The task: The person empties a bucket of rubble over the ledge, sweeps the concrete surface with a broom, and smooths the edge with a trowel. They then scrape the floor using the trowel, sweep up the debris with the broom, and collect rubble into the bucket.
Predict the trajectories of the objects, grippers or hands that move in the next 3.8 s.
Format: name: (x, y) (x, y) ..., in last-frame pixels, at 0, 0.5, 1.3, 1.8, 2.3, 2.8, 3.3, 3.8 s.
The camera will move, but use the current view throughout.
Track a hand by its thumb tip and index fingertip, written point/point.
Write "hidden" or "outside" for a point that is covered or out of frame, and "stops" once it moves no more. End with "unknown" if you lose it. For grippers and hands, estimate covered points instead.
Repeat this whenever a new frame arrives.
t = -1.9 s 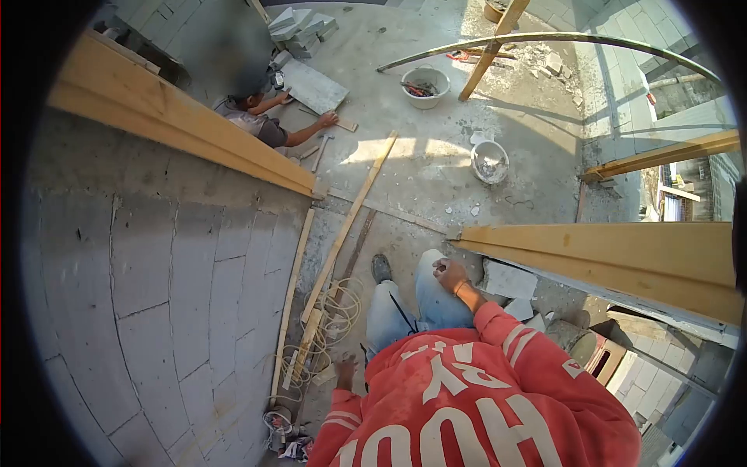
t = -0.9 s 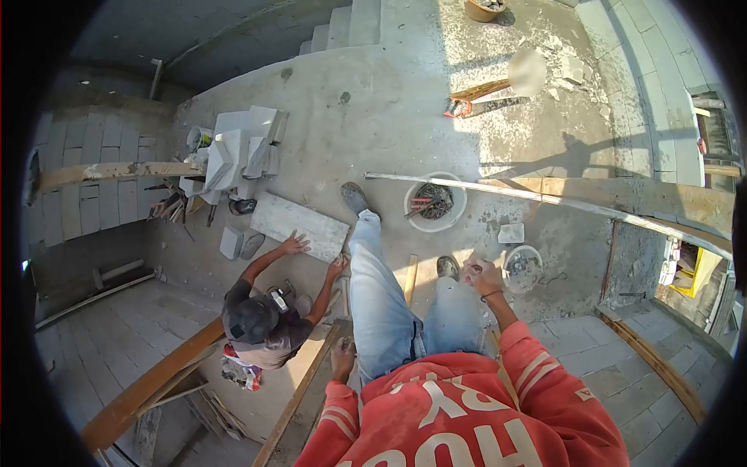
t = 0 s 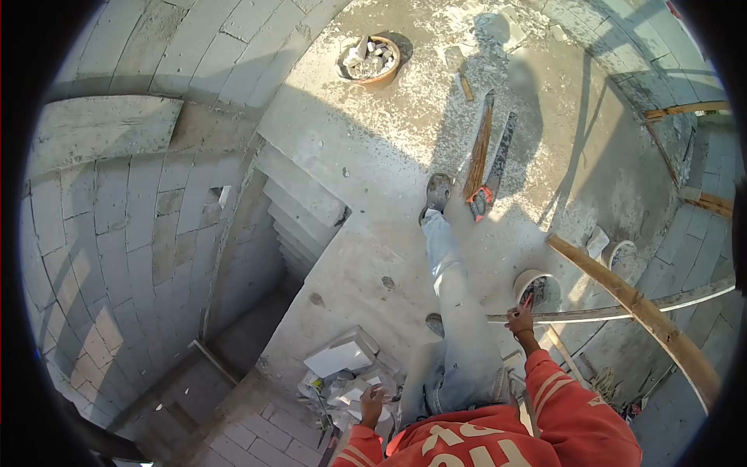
stick broom: (479, 152) (479, 152) (493, 106) (513, 103) (450, 70) (464, 86) (474, 109) (469, 149)
hand saw with orange handle: (496, 169) (496, 169) (496, 169) (496, 169) (496, 169) (503, 163) (494, 176) (423, 300)
left hand: (381, 390)/(382, 386) (350, 88)/(335, 86) (369, 36)/(373, 40) (375, 36)/(368, 33) (461, 73)/(462, 77) (468, 99)/(468, 96) (476, 123)/(474, 119) (463, 153)/(460, 153)
right hand: (509, 313)/(509, 314) (473, 155)/(470, 158) (488, 97)/(501, 97) (510, 71)/(523, 75) (470, 174)/(477, 180) (483, 190)/(478, 195) (483, 206)/(476, 215) (381, 305)/(371, 301)

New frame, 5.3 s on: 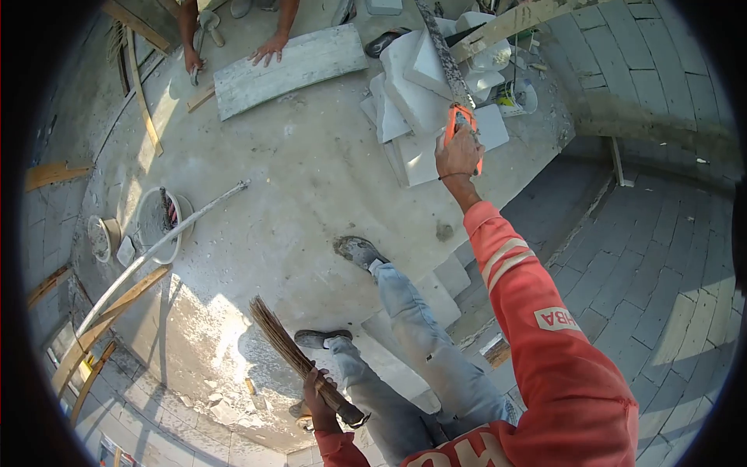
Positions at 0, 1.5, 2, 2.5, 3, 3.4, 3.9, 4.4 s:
stick broom: (299, 360) (321, 290) (253, 352) (270, 388) (286, 384) (223, 376) (170, 307) (109, 304)
hand saw with orange handle: (451, 76) (329, 318) hidden hidden hidden hidden hidden hidden
brown plastic bucket: (302, 414) (302, 414) (302, 414) (314, 424) (310, 426) (286, 433) (183, 420) (94, 363)
trowel with wooden handle: (253, 392) (253, 392) (253, 392) (253, 392) (252, 396) (193, 399) (146, 329) (89, 323)
left hand: (313, 372)/(312, 365) (298, 409)/(296, 407) (302, 445)/(306, 441) (315, 443)/(316, 444) (308, 443)/(311, 445) (280, 452)/(285, 455) (175, 437)/(178, 442) (87, 384)/(89, 389)
right hand: (445, 137)/(461, 131) (323, 357)/(332, 352) (264, 399)/(250, 390) (248, 405)/(243, 403) (254, 397)/(253, 396) (205, 409)/(198, 400) (170, 362)/(170, 353) (102, 352)/(101, 345)

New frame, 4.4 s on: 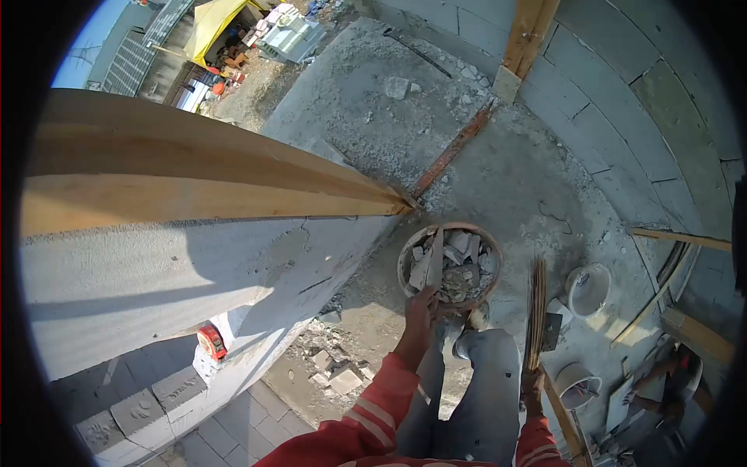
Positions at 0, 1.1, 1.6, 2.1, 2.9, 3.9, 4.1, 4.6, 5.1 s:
stick broom: (536, 321) (518, 121) (421, 64) stops
brown plastic bucket: (449, 267) (367, 100) (308, 88) (275, 45) (258, 100) (237, 23) (265, 31) (299, 39) (319, 65)
trowel with wooden handle: (550, 333) hidden hidden hidden hidden hidden hidden (526, 155) (526, 155)
left hand: (433, 285)/(426, 301) (340, 74)/(338, 78) (280, 65)/(279, 65) (238, 41)/(242, 45) (216, 100)/(230, 98) (211, 36)/(212, 49) (228, 35)/(234, 43) (283, 18)/(283, 21) (301, 45)/(300, 51)
right hand: (518, 373)/(527, 371) (515, 104)/(525, 92) (395, 33)/(396, 28) (248, 38)/(251, 37) (186, 30)/(191, 29) (236, 1)/(240, 3) (236, 27)/(241, 28) (287, 30)/(294, 28) (412, 79)/(420, 77)

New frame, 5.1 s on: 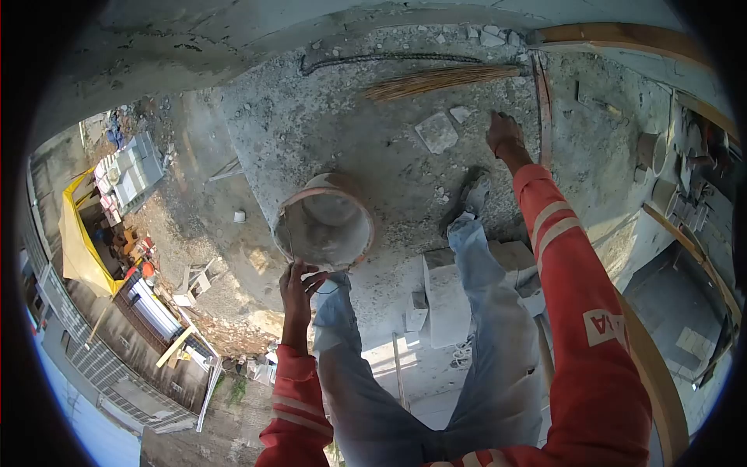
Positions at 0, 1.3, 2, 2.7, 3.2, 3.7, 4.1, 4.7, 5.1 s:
stick broom: (444, 81) (471, 154) (513, 174) (400, 188) (402, 157) (331, 150) (456, 125) (406, 119) (294, 156)
brown plastic bucket: (324, 224) (357, 209) (310, 220) (274, 322) (271, 327) (265, 296) (300, 280) (340, 284) (289, 279)
hooked rebar crowbar: (388, 57) (354, 114) (251, 227) (254, 364) (253, 369) (237, 347) (253, 330) (305, 332) (273, 334)
left hand: (295, 260)/(306, 265) (346, 184)/(327, 188) (270, 241)/(257, 241) (269, 358)/(266, 359) (263, 364)/(258, 362) (251, 342)/(244, 338) (279, 332)/(271, 329) (324, 332)/(319, 332) (289, 326)/(283, 324)
right hand: (495, 128)/(493, 112) (486, 219)/(498, 198) (483, 217)/(507, 205) (383, 245)/(402, 221) (411, 228)/(430, 198) (377, 205)/(367, 168) (425, 181)/(446, 157) (401, 188)/(416, 157) (333, 215)/(329, 176)

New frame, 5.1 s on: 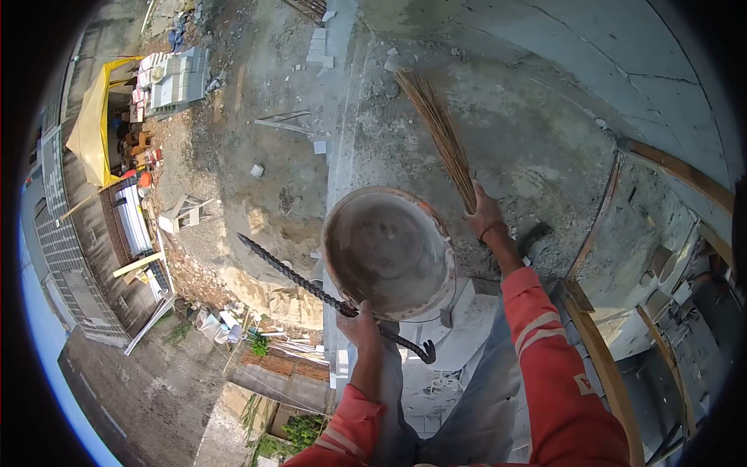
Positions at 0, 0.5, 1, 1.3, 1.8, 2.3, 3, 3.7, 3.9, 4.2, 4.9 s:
stick broom: (445, 142) (393, 163) (448, 197) (509, 180) (434, 144) (411, 144) (441, 262) (521, 250) (399, 203) (480, 178) (365, 152)
brown plastic bucket: (389, 253) (368, 244) (394, 242) (383, 239) (336, 239) (311, 233) (359, 253) (344, 273) (322, 280) (299, 301) (284, 291)
hooked rebar crowbar: (336, 304) (342, 306) (371, 306) (358, 302) (339, 305) (331, 300) (348, 335) (344, 350) (334, 352) (323, 365) (309, 358)
left hand: (369, 300)/(356, 297) (352, 294)/(346, 290) (376, 288)/(376, 288) (371, 289)/(365, 289) (339, 287)/(342, 290) (312, 280)/(316, 277) (338, 310)/(341, 305) (336, 328)/(335, 319) (323, 332)/(323, 325) (307, 350)/(309, 343) (292, 342)/(298, 338)
right hand: (463, 212)/(472, 177) (434, 222)/(437, 193) (469, 268)/(480, 241) (479, 238)/(500, 219) (444, 211)/(452, 173) (427, 218)/(438, 183) (466, 344)/(482, 322) (507, 273)/(526, 267) (433, 279)/(439, 250) (455, 234)/(482, 219) (399, 209)/(399, 169)

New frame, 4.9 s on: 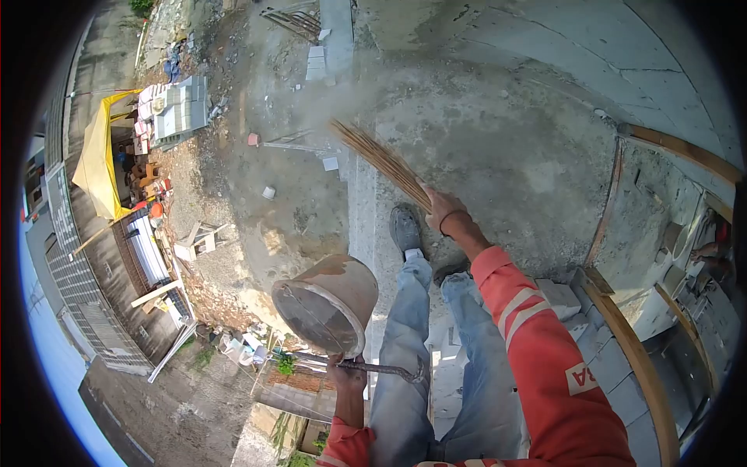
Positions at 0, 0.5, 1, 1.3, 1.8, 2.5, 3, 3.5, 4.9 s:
stick broom: (385, 166) (396, 180) (534, 173) (534, 173) (534, 173) (534, 173) (534, 173) (534, 173) (389, 142)
brown plastic bucket: (326, 305) (324, 279) (438, 197) (529, 195) (551, 207) (463, 199) (404, 189) (416, 196) (274, 258)
trowel with wooden handle: (644, 189) (644, 189) (644, 189) (644, 189) (645, 185) (534, 178) (459, 129) (466, 109) (552, 187)
hooked rebar crowbar: (356, 365) (344, 348) (427, 297) (525, 268) (560, 257) (481, 265) (430, 256) (454, 261) (327, 314)
left hand: (338, 352)/(343, 348) (325, 330)/(335, 325) (422, 266)/(424, 257) (529, 245)/(519, 237) (557, 240)/(554, 239) (474, 247)/(463, 240) (414, 236)/(414, 234) (432, 244)/(432, 241) (297, 308)/(302, 306)
right hand: (430, 217)/(426, 180) (455, 253)/(456, 213) (575, 243)/(588, 230) (634, 230)/(639, 221) (649, 203)/(651, 197) (537, 212)/(542, 205) (468, 149)/(477, 147) (469, 133)/(479, 140) (381, 200)/(406, 192)

